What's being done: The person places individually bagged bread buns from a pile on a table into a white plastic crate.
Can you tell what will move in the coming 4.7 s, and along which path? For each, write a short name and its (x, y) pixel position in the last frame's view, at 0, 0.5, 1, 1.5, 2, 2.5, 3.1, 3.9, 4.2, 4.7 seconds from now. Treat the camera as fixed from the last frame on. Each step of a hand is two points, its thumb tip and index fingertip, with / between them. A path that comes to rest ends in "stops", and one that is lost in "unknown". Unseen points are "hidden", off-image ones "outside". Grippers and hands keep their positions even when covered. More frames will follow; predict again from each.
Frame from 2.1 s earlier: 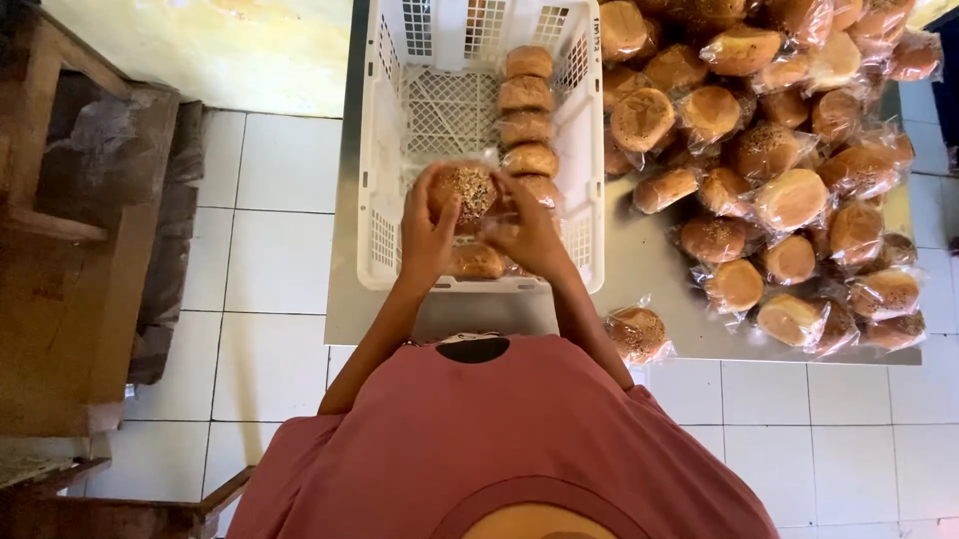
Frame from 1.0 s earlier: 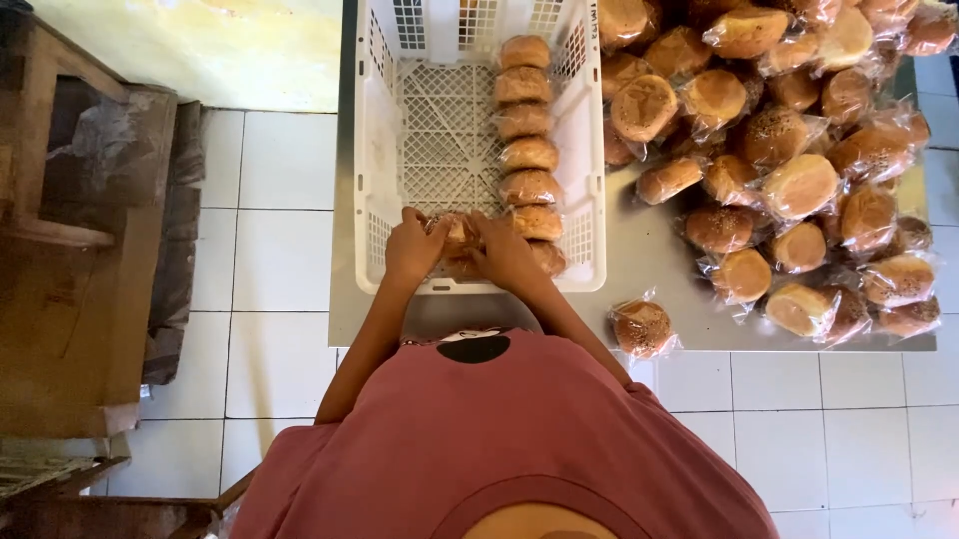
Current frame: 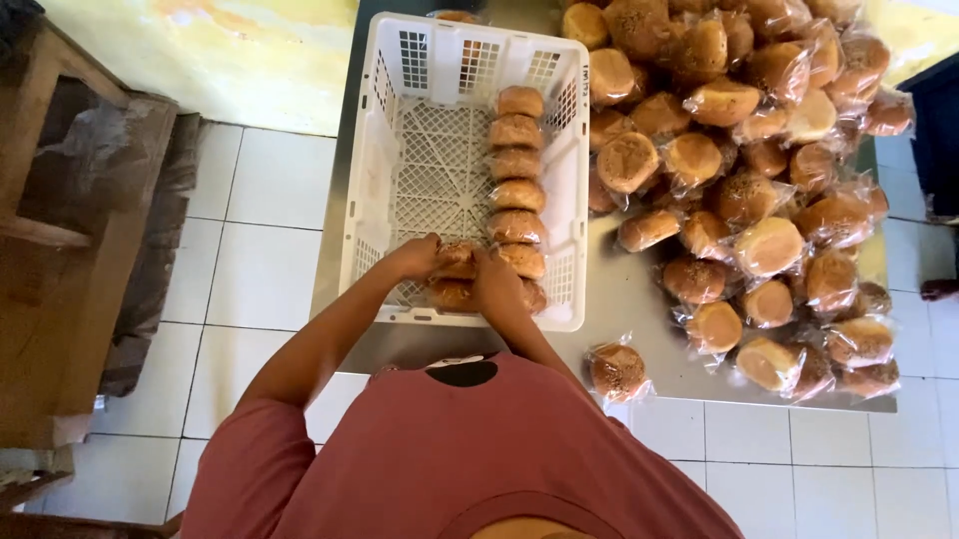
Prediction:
bagged golden-brown bun: (626, 160) (626, 160) (626, 160) (625, 159) (639, 157) (495, 223) (464, 258) (491, 271) (483, 269) (490, 293)
left hand: (455, 260)/(434, 246) (456, 259)/(451, 232) (462, 266)/(448, 237) (454, 253)/(422, 223) (492, 247)/(471, 203) (444, 203)/(453, 175) (397, 207)/(429, 217) (457, 230)/(462, 227) (451, 228)/(458, 228) (487, 265)/(482, 261)
right hand: (479, 276)/(477, 256) (473, 268)/(482, 246) (471, 250)/(476, 238) (615, 186)/(626, 200) (662, 177)/(664, 175) (558, 252)/(565, 249) (555, 275)/(527, 261) (560, 240)/(551, 243) (547, 239)/(544, 243) (507, 266)/(508, 261)

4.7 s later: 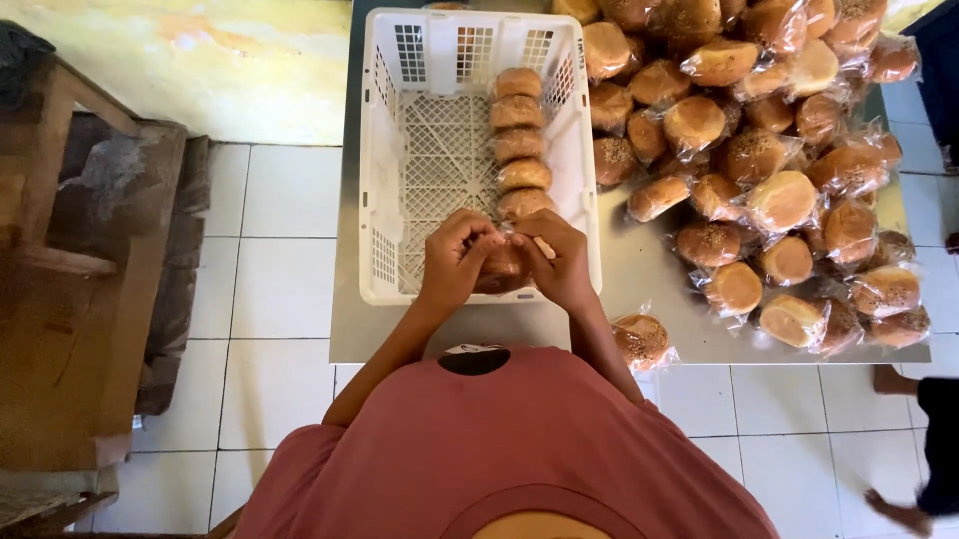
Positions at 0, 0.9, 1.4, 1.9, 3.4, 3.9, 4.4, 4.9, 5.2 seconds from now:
bagged golden-brown bun: (502, 264) (503, 250) (507, 247) (500, 241) (470, 199) (467, 213) stops
bagged sesame bun: (658, 198) (658, 198) (658, 198) (658, 198) (658, 198) (654, 198) (684, 172) (503, 124) (473, 162)
left hand: (497, 239)/(491, 236) (476, 230)/(473, 227) (456, 210)/(464, 220) (441, 203)/(458, 206) (441, 201)/(433, 195) (434, 189)/(424, 172) (441, 183)/(438, 173) (466, 126)/(469, 106) (449, 136)/(450, 135)
right hand: (516, 238)/(516, 233) (541, 225)/(541, 230) (573, 216)/(568, 216) (568, 206)/(560, 214) (498, 200)/(501, 198) (664, 157)/(677, 166) (671, 174)/(699, 162) (496, 168)/(552, 91) (496, 168)/(504, 133)

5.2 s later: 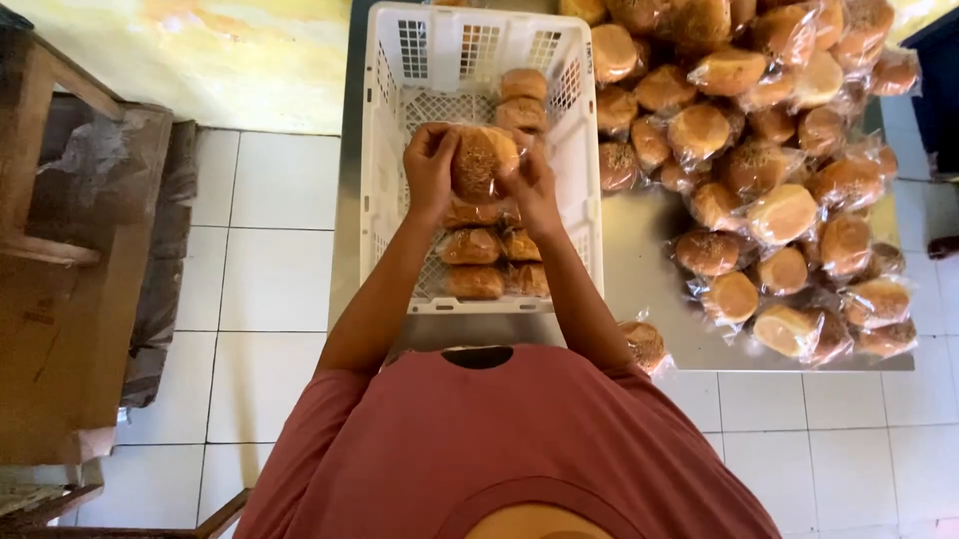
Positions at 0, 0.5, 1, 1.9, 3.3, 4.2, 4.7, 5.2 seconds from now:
bagged sesame bun: (481, 160) (491, 173) (495, 178) (521, 150) (481, 145) (470, 172) (471, 175) (474, 182)
left hand: (453, 133)/(454, 132) (456, 140)/(460, 140) (433, 131)/(439, 133) (468, 144)/(472, 168) (442, 134)/(447, 131) (445, 157)/(436, 185) (451, 157)/(427, 170) (532, 218)/(517, 215)
right hand: (502, 166)/(509, 131) (533, 144)/(520, 136) (547, 145)/(534, 148) (584, 145)/(564, 145) (518, 155)/(516, 147) (494, 173)/(495, 168) (512, 164)/(518, 155) (619, 353)/(675, 316)

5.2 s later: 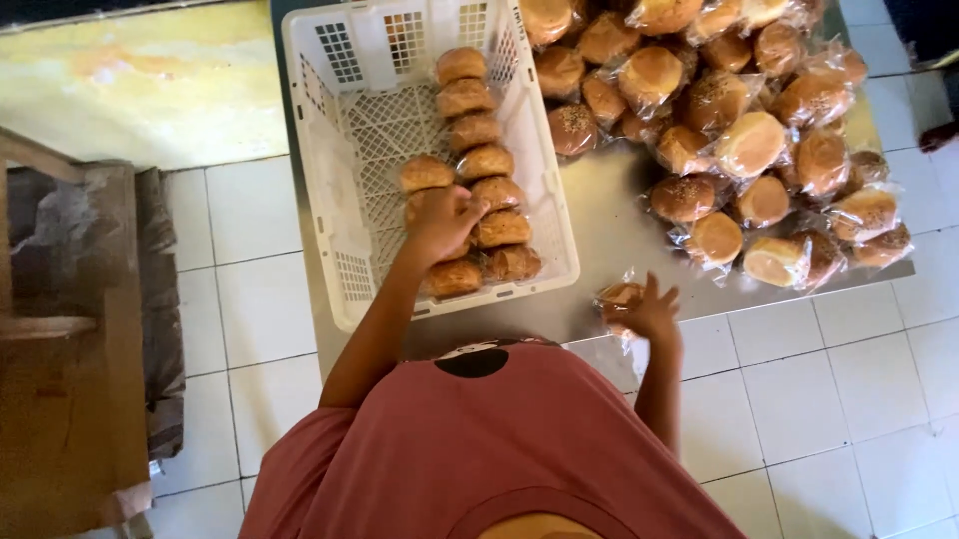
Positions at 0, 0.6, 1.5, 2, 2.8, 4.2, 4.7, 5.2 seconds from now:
bagged seeded round bun: (623, 305) (619, 197) (413, 114) (396, 153) (370, 140) (412, 171) (380, 139) (414, 160)
left hand: (485, 204)/(471, 203) (484, 206)/(479, 197) (410, 147)/(388, 95) (347, 128)/(372, 128) (306, 145)/(327, 135) (355, 132)/(369, 141) (306, 140)/(326, 151) (370, 131)/(377, 149)
right hand: (604, 320)/(654, 272) (590, 225)/(653, 175) (457, 66)/(448, 64) (431, 108)/(427, 114) (418, 141)/(410, 140) (434, 107)/(432, 104) (430, 120)/(422, 126) (433, 116)/(438, 125)

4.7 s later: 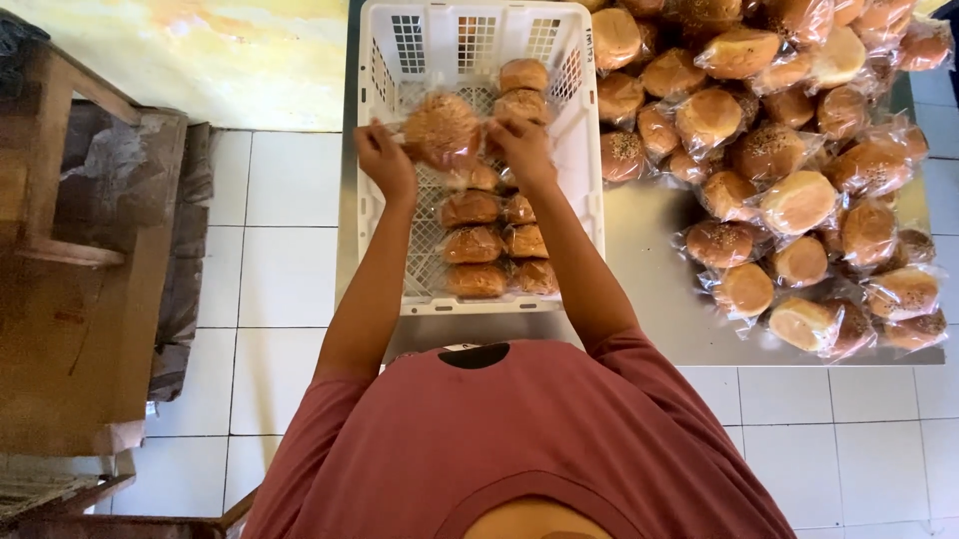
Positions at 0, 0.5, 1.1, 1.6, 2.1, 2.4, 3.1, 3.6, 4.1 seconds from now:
bagged seeded round bun: (442, 132) (469, 159) (460, 156) (438, 138) (449, 126) (451, 129) (463, 142) (479, 149) (479, 149)
left hand: (370, 121)/(386, 135) (432, 123)/(434, 142) (408, 114)/(417, 133) (374, 114)/(398, 133) (400, 107)/(408, 115) (444, 141)/(420, 110) (444, 143)/(433, 157) (438, 137)/(408, 130) (457, 147)/(452, 142)
right hand: (492, 122)/(482, 126) (496, 119)/(499, 128) (494, 112)/(495, 107) (479, 123)/(481, 121) (495, 119)/(489, 109) (486, 137)/(478, 116) (483, 137)/(489, 138) (581, 90)/(588, 77) (595, 184)/(647, 159)

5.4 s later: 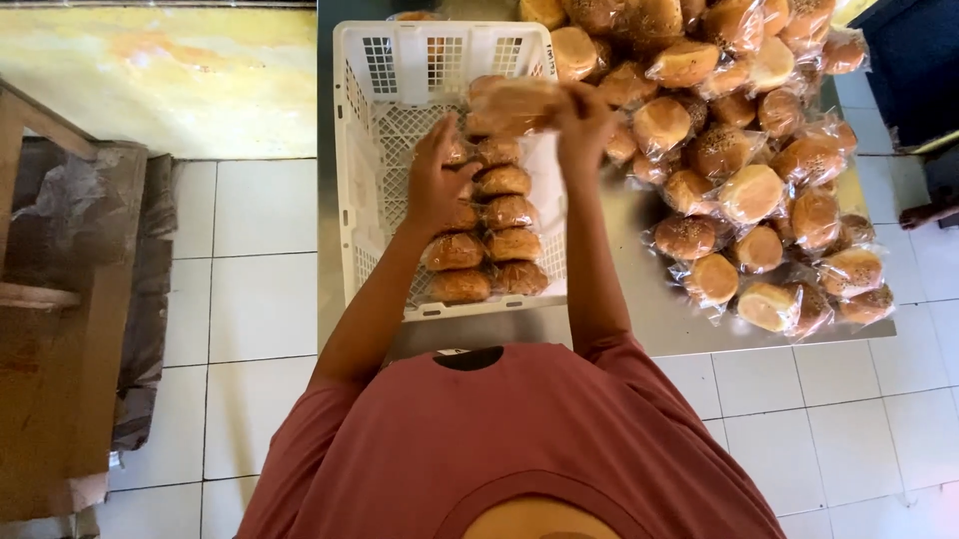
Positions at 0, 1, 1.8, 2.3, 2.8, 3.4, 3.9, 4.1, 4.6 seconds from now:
bagged bun with golden base: (512, 106) (443, 166) (444, 161) (452, 157) (455, 163) (462, 136) (458, 146) (455, 146) (484, 135)
left hand: (482, 167)/(455, 114) (398, 135)/(400, 136) (391, 132)/(395, 137) (398, 132)/(391, 125) (402, 138)/(411, 150) (424, 131)/(431, 141) (407, 128)/(423, 132) (405, 128)/(420, 133) (411, 130)/(420, 140)
right hand: (560, 94)/(560, 87) (481, 132)/(471, 122) (497, 117)/(498, 114) (481, 121)/(480, 121) (489, 127)/(488, 126) (510, 103)/(507, 106) (512, 108)/(487, 117) (498, 110)/(467, 112) (514, 105)/(495, 104)

